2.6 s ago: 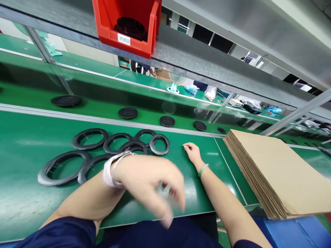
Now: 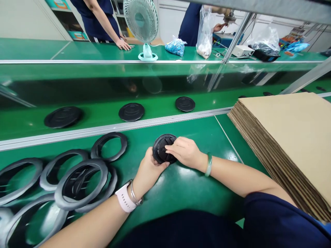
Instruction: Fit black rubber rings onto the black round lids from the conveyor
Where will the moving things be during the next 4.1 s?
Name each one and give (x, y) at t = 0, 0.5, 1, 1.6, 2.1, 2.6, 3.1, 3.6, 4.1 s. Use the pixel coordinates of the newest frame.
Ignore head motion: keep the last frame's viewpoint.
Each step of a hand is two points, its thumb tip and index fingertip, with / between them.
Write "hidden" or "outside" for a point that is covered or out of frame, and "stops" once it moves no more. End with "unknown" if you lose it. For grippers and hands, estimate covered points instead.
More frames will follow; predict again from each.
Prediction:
small black rubber ring: (165, 149) (166, 149) (166, 149) (166, 149) (165, 149) (166, 153) (166, 153) (166, 154) (211, 100)
black round lid: (167, 149) (166, 150) (167, 149) (170, 149) (168, 151) (167, 155) (168, 154) (168, 156) (214, 96)
left hand: (169, 162)/(161, 151) (169, 162)/(161, 151) (170, 162)/(162, 151) (170, 163)/(162, 151) (170, 162)/(161, 151) (166, 155)/(161, 149) (165, 153)/(161, 149) stops
right hand: (169, 151)/(166, 149) (170, 152)/(165, 152) (169, 152)/(167, 151) (168, 152)/(165, 150) (171, 145)/(167, 138) (170, 144)/(172, 141) (167, 154)/(169, 142) (167, 156)/(168, 144) (202, 108)/(206, 99)

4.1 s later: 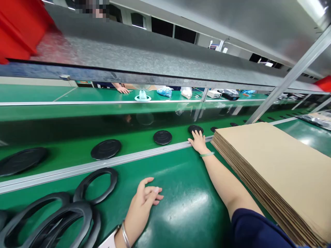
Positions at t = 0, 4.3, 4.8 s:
small black rubber ring: (195, 130) (179, 135) (179, 135)
black round lid: (195, 130) (179, 135) (179, 135)
medium black rubber ring: (35, 220) (73, 205) (132, 180)
medium gray-black rubber ring: (62, 231) (87, 242) (133, 227)
right hand: (189, 138)/(191, 130) (78, 244)/(47, 231) outside

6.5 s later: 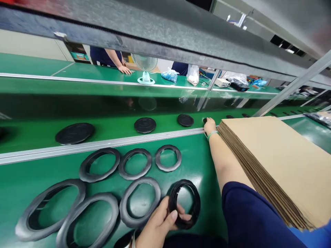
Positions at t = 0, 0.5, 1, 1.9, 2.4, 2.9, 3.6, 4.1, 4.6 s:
small black rubber ring: (185, 204) (182, 195) (172, 187) (169, 188) (170, 188) (171, 189) (173, 187) (172, 193) (172, 194)
black round lid: (206, 121) (204, 122) (191, 140) (175, 185) (175, 186) (176, 187) (177, 186) (175, 192) (175, 193)
left hand: (177, 210)/(181, 209) (177, 204)/(178, 193) (174, 201)/(171, 192) (174, 204)/(166, 188) (175, 204)/(166, 188) (175, 206)/(167, 189) (175, 205)/(166, 189) (174, 200)/(166, 187) (172, 197)/(167, 188)
right hand: (206, 121)/(205, 119) (203, 117)/(205, 121) (194, 137)/(193, 137) (177, 190)/(172, 191) (176, 190)/(173, 191) (176, 193)/(174, 192) (179, 179)/(175, 171) (174, 181)/(178, 178) (175, 181)/(179, 179)

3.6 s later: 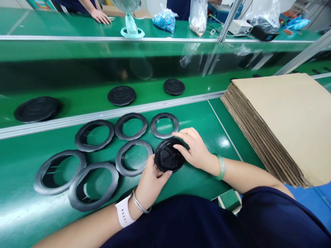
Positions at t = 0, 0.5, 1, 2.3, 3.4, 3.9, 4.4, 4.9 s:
small black rubber ring: (170, 155) (170, 159) stops
black round lid: (170, 155) (170, 159) stops
left hand: (172, 169)/(163, 157) (170, 166)/(163, 155) (168, 164)/(164, 155) (168, 164)/(163, 156) (163, 161)/(165, 156) (164, 161)/(165, 157) (163, 162)/(164, 157) (168, 165)/(163, 157)
right hand: (174, 148)/(171, 140) (171, 150)/(175, 147) (172, 149)/(176, 148) (170, 152)/(173, 146) (169, 170)/(167, 157) (170, 162)/(164, 157) (173, 149)/(169, 140) (171, 151)/(175, 149)

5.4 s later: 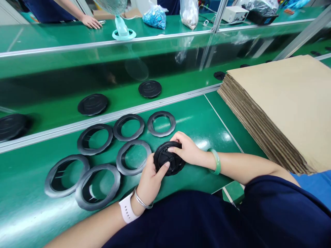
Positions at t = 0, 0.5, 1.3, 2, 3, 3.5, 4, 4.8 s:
small black rubber ring: (169, 158) (169, 159) (169, 160) (179, 77) (168, 80) stops
black round lid: (169, 158) (169, 159) (169, 160) (179, 77) (168, 80) stops
small black rubber ring: (161, 124) (161, 124) (161, 124) (161, 124) (177, 156) (174, 156) (167, 149) (166, 151)
black round lid: (220, 76) (220, 76) (220, 76) (220, 76) (206, 75) (200, 77) (171, 114) (159, 151)
left hand: (167, 161)/(163, 154) (167, 161)/(163, 154) (167, 161)/(164, 154) (163, 160)/(165, 158) (165, 168)/(177, 165) (171, 166)/(169, 159) (169, 162)/(163, 157) (169, 163)/(159, 155)
right hand: (169, 148)/(173, 145) (169, 150)/(171, 146) (172, 162)/(169, 148) (179, 85)/(181, 77) (200, 78)/(204, 73) (202, 75)/(205, 75) (182, 110)/(182, 110) (170, 152)/(164, 151)

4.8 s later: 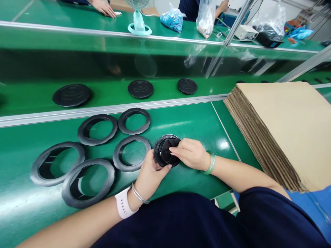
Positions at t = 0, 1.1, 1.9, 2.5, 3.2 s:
black round lid: (169, 151) (172, 151) (171, 152) (172, 154) (171, 158)
left hand: (172, 164)/(162, 155) (172, 166)/(163, 154) (172, 165)/(161, 152) (170, 160)/(164, 150) (168, 159)/(165, 154)
right hand: (175, 153)/(169, 151) (175, 154)/(171, 153) (176, 148)/(171, 139) (173, 145)/(176, 144) (172, 160)/(170, 147)

